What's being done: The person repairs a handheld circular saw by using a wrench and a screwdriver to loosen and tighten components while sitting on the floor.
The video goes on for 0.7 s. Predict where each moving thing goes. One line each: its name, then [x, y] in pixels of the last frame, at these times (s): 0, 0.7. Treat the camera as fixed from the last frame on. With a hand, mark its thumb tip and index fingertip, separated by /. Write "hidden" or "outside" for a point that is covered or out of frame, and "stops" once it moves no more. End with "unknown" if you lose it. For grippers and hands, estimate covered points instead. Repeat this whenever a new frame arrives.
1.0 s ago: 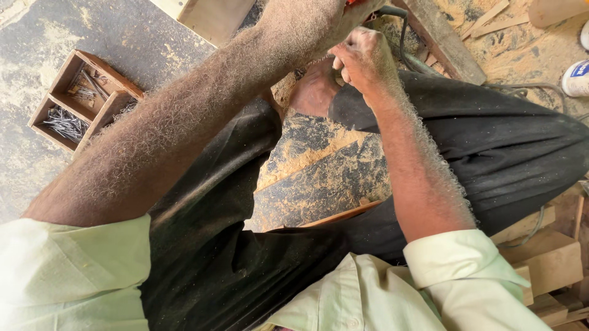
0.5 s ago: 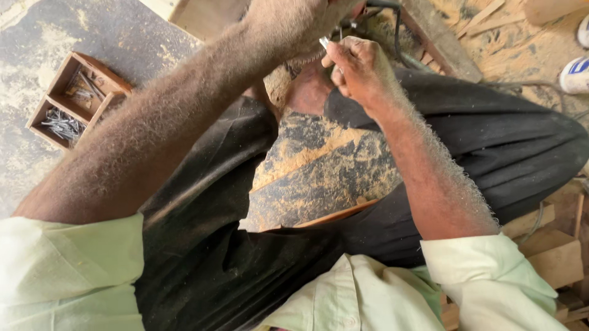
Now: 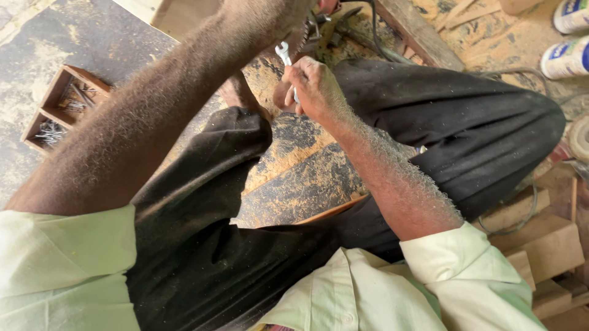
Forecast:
red handheld circular saw: [311, 24] [294, 29]
small silver wrench: [289, 70] [273, 117]
right hand: [289, 65]/[289, 79] [276, 121]/[282, 129]

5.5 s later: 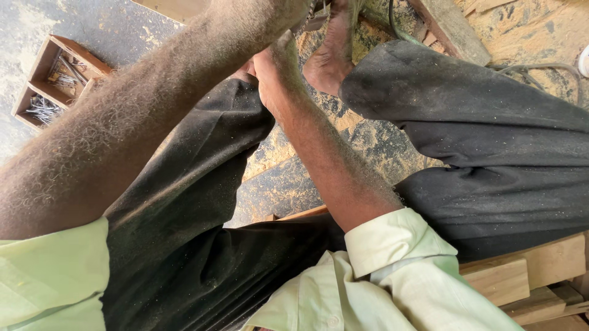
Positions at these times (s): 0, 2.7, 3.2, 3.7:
right hand: [249, 25]/[243, 28] [252, 31]/[244, 31] [261, 44]/[257, 44] [271, 42]/[267, 40]

